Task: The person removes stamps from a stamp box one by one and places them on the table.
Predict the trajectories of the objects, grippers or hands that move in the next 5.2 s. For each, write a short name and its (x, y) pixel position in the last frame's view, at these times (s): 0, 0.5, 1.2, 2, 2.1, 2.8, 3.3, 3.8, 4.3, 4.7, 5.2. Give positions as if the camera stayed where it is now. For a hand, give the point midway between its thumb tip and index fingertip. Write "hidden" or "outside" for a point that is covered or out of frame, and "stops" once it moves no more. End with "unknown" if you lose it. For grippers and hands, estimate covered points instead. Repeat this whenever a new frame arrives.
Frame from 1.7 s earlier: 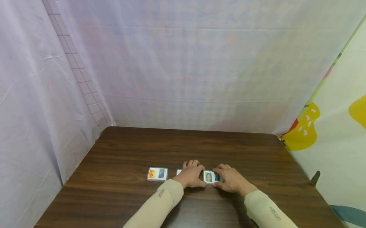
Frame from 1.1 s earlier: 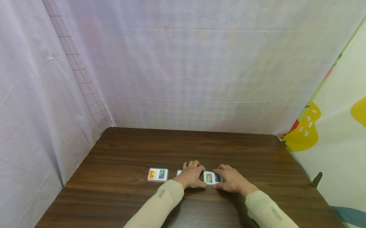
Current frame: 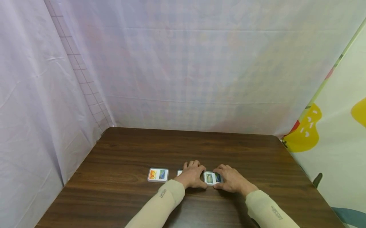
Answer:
clear plastic box lid: (214, 178) (214, 178) (214, 178) (215, 176) (215, 175) (227, 171) (235, 171) (240, 172) stops
right hand: (218, 176) (218, 176) (218, 176) (219, 175) (220, 175) (230, 171) (239, 170) (244, 171) stops

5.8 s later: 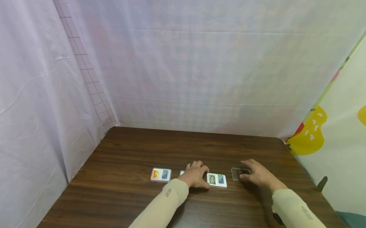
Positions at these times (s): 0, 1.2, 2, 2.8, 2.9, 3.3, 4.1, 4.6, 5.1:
right hand: (244, 168) (230, 167) (228, 171) (227, 174) (227, 174) (227, 174) (226, 171) (227, 169) (230, 169)

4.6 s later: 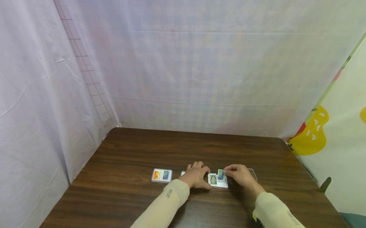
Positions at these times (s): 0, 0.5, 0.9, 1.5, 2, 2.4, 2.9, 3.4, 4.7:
blue landscape stamp: (221, 175) (224, 174) (225, 178) (224, 192) (223, 196) stops
right hand: (228, 170) (231, 170) (232, 172) (231, 185) (230, 189) (229, 186) (226, 173) (224, 168) (220, 171)

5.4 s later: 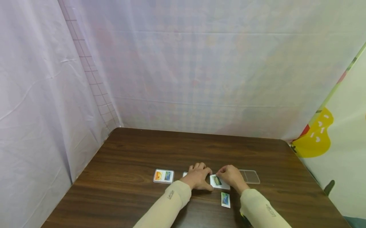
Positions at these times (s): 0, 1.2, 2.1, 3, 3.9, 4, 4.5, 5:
green landscape stamp: (217, 181) (216, 179) (218, 181) (232, 190) (236, 200) stops
right hand: (222, 173) (222, 172) (225, 174) (239, 182) (243, 191) (243, 191) (243, 191) (243, 184)

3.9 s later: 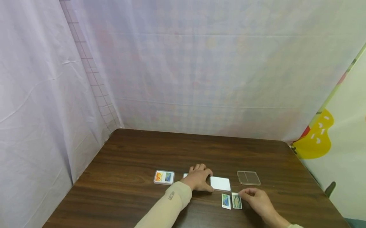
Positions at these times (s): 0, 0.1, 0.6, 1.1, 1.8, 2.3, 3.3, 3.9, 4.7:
right hand: (243, 192) (243, 192) (243, 192) (244, 185) (251, 175) (256, 175) (254, 176) (253, 176) (249, 174)

